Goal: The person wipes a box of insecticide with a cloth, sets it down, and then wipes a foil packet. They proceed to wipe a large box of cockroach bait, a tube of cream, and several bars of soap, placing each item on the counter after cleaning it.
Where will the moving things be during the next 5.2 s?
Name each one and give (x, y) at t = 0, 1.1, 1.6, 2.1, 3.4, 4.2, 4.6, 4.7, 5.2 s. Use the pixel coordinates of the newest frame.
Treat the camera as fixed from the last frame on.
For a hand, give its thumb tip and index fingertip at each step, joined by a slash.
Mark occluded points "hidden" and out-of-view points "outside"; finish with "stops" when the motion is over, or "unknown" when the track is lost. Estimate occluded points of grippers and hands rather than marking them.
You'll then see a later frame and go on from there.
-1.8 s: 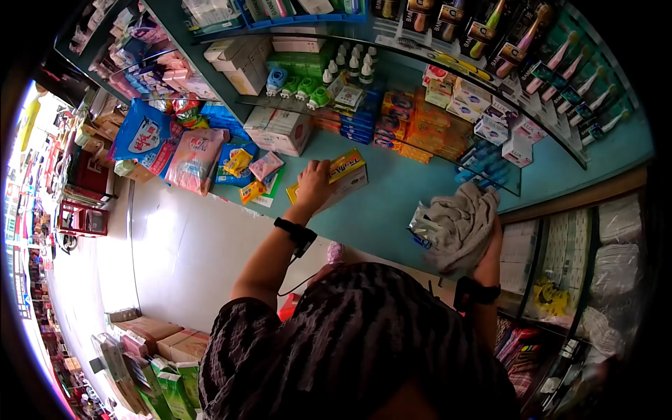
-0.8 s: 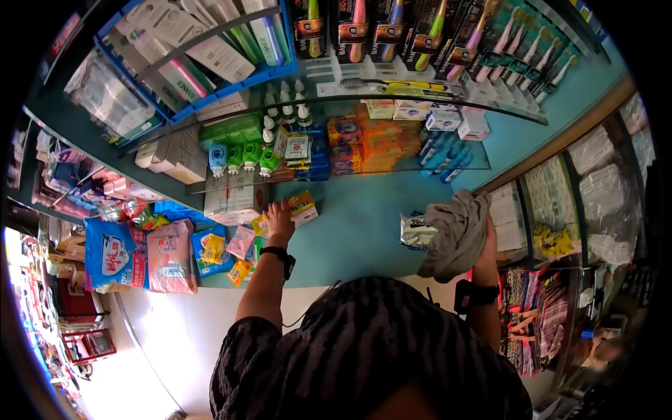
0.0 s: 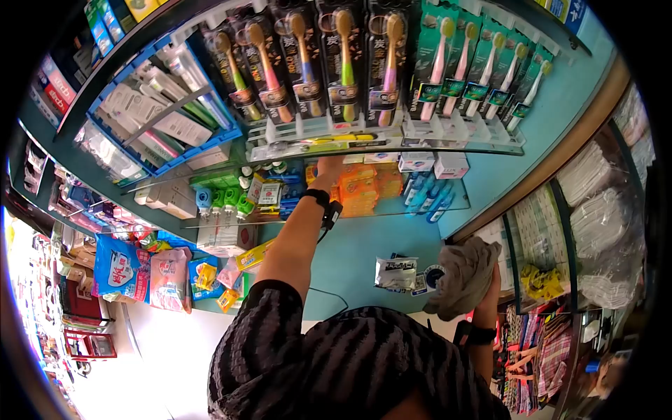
grey cloth: (463, 276) (411, 217) (411, 264) (399, 280) (392, 268) (386, 260) (371, 267) (373, 266) (382, 269)
yellow-green OMO soap bar: hidden hidden (394, 249) (390, 257) (375, 273) (363, 254) (351, 248) (350, 249) (318, 267)
left hand: (345, 153)/(337, 149) (398, 245)/(392, 214) (386, 256)/(384, 225) (383, 255)/(384, 234) (381, 282)/(381, 241) (367, 258)/(364, 227) (349, 250)/(351, 232) (350, 256)/(353, 235) (317, 273)/(316, 252)
right hand: (495, 255)/(479, 243) (412, 240)/(419, 214) (426, 229)/(407, 224) (423, 239)/(398, 232) (401, 237)/(389, 225) (402, 232)/(385, 227) (374, 253)/(379, 229) (380, 246)/(379, 230) (391, 241)/(387, 231)

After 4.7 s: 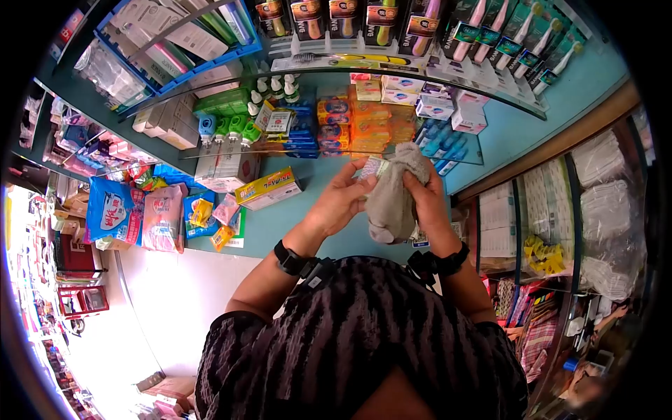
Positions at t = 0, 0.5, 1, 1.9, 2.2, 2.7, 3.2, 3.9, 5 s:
grey cloth: (394, 194) (397, 205) (408, 205) (443, 202) (470, 230) (490, 246) (451, 173) (423, 202) (411, 207)
yellow-green OMO soap bar: (373, 170) (331, 195) hidden hidden hidden hidden (287, 217) stops
yellow-green OMO soap bar: (369, 91) (369, 91) (369, 91) (369, 91) (369, 91) (380, 109) (398, 140) (405, 188) (400, 175)
left hand: (370, 180)/(372, 161) (327, 202)/(325, 181) (270, 218)/(264, 208) (335, 141)/(335, 137) (360, 98)/(354, 93) (369, 83)/(361, 79) (398, 154)/(398, 134) (409, 209)/(410, 175) (405, 181)/(403, 158)
right hand: (404, 172)/(402, 157) (411, 175)/(406, 165) (427, 176)/(426, 169) (469, 181)/(462, 174) (501, 216)/(492, 208) (519, 236)/(513, 227) (464, 177)/(462, 158) (418, 171)/(422, 156) (428, 173)/(424, 151)

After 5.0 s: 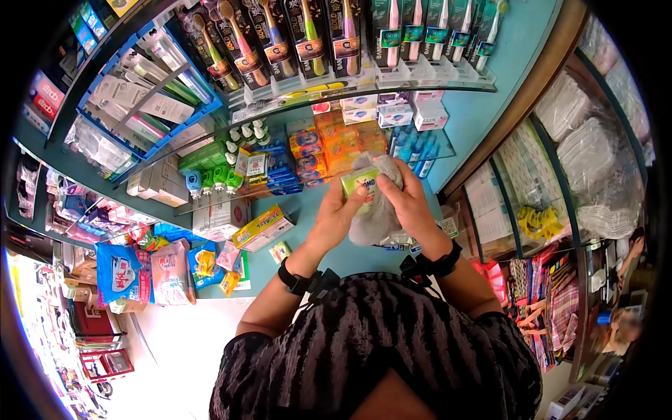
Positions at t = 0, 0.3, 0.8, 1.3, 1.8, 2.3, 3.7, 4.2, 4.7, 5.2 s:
grey cloth: (376, 212) (389, 209) (393, 207) (389, 187) (385, 156) (378, 209) (374, 168) (347, 172) (391, 219) (391, 205)
yellow-green OMO soap bar: (360, 187) (365, 193) (367, 197) (361, 183) (361, 175) (373, 185) (358, 181) (330, 189) (301, 239) (276, 251)
left hand: (365, 190)/(360, 170) (359, 187)/(355, 171) (356, 192)/(362, 178) (347, 179)/(356, 166) (357, 175)/(360, 161) (378, 196)/(361, 162) (357, 178)/(365, 174) (321, 172)/(350, 168) (301, 236)/(300, 234) (279, 257)/(269, 247)
right hand: (382, 177)/(376, 159) (390, 170)/(375, 160) (397, 162)/(387, 154) (413, 153)/(386, 147) (407, 170)/(392, 147) (402, 155)/(380, 152) (375, 182)/(380, 147) (367, 200)/(349, 180) (399, 190)/(395, 176) (404, 180)/(402, 167)

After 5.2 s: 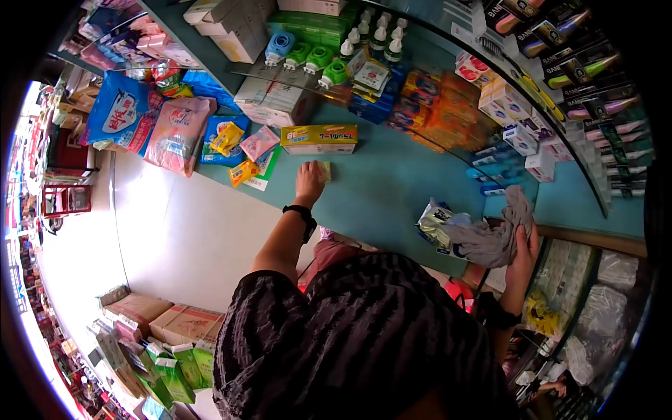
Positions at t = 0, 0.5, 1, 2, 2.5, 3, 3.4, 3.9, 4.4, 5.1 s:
grey cloth: (494, 233) (489, 241) (503, 245) (489, 270) (512, 274) (509, 295) (513, 272) (528, 199) (512, 227) (498, 241)
gold and white grapefruit soap box: (474, 69) (474, 69) (474, 69) (474, 69) (473, 66) (479, 82) (485, 99) (494, 207) (484, 207) (495, 212)
left hand: (320, 180)/(316, 163) (328, 182)/(327, 168) (415, 150)/(415, 144) (433, 147)/(441, 125) (473, 80)/(462, 59) (475, 64)/(472, 49) (491, 106)/(491, 90) (501, 219)/(521, 202) (492, 222)/(499, 201) (507, 210)/(510, 195)
right hand: (523, 228)/(523, 211) (522, 235)/(522, 219) (541, 246)/(534, 228) (520, 278)/(514, 261) (535, 285)/(530, 269) (530, 305)/(526, 290) (537, 282)/(533, 265) (531, 214)/(539, 194) (531, 216)/(535, 200) (544, 219)/(537, 195)

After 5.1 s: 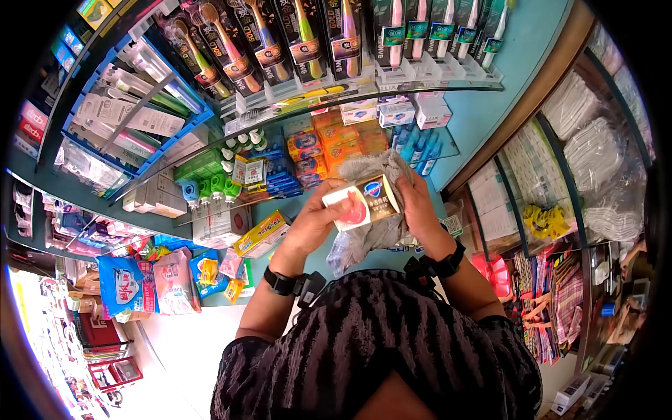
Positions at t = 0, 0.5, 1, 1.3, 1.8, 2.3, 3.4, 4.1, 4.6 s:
grey cloth: (373, 223) (392, 177) (356, 177) (381, 191) (350, 230) (360, 189) (355, 212) (389, 236) (396, 224)
gold and white grapefruit soap box: (362, 203) (350, 188) (355, 216) (354, 207) (314, 178) (330, 189) (330, 207) (265, 249) (273, 259)
left hand: (346, 200)/(352, 183) (342, 189)/(347, 181) (347, 182)/(354, 168) (351, 191)/(357, 178) (297, 164)/(305, 157) (322, 186)/(327, 171) (313, 195)/(343, 187) (264, 249)/(273, 246) (277, 265)/(265, 255)
right hand: (396, 170)/(383, 158) (405, 176)/(388, 160) (366, 201)/(357, 170) (385, 163)/(373, 150) (353, 204)/(337, 191) (362, 198)/(360, 164) (353, 204)/(355, 173) (395, 209)/(392, 196) (401, 200)/(402, 187)

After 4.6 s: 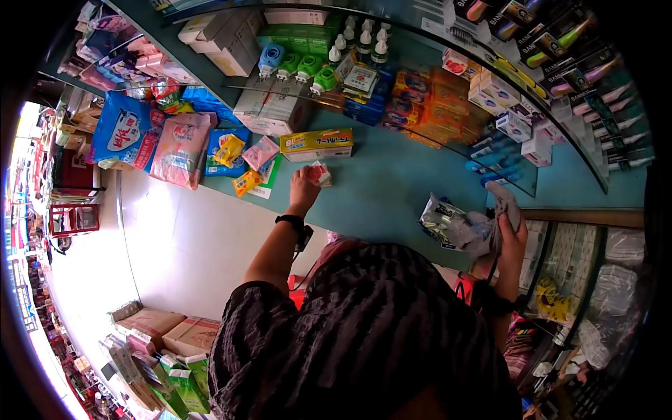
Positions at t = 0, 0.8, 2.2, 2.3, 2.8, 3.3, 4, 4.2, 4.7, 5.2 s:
grey cloth: (484, 228) (490, 230) (525, 276) (523, 275) (525, 264) (513, 179) (509, 218) (498, 228) (499, 234) (500, 235)
gold and white grapefruit soap box: (458, 64) (458, 64) hidden hidden hidden (509, 169) (484, 194) (479, 200) (476, 203) (452, 222)
left hand: (316, 183)/(309, 166) (361, 165)/(363, 153) (451, 60)/(448, 50) (452, 60)/(450, 50) (472, 83)/(473, 66) (490, 186)/(501, 163) (492, 186)/(494, 172) (482, 179)/(486, 175) (467, 180)/(481, 183) (458, 204)/(468, 219)
right hand: (505, 214)/(507, 201) (521, 220)/(520, 206) (546, 277)/(547, 267) (544, 275)/(545, 266) (544, 261)/(545, 248) (502, 204)/(522, 176) (527, 209)/(521, 184) (529, 212)/(520, 188) (531, 219)/(523, 197) (510, 231)/(506, 211)

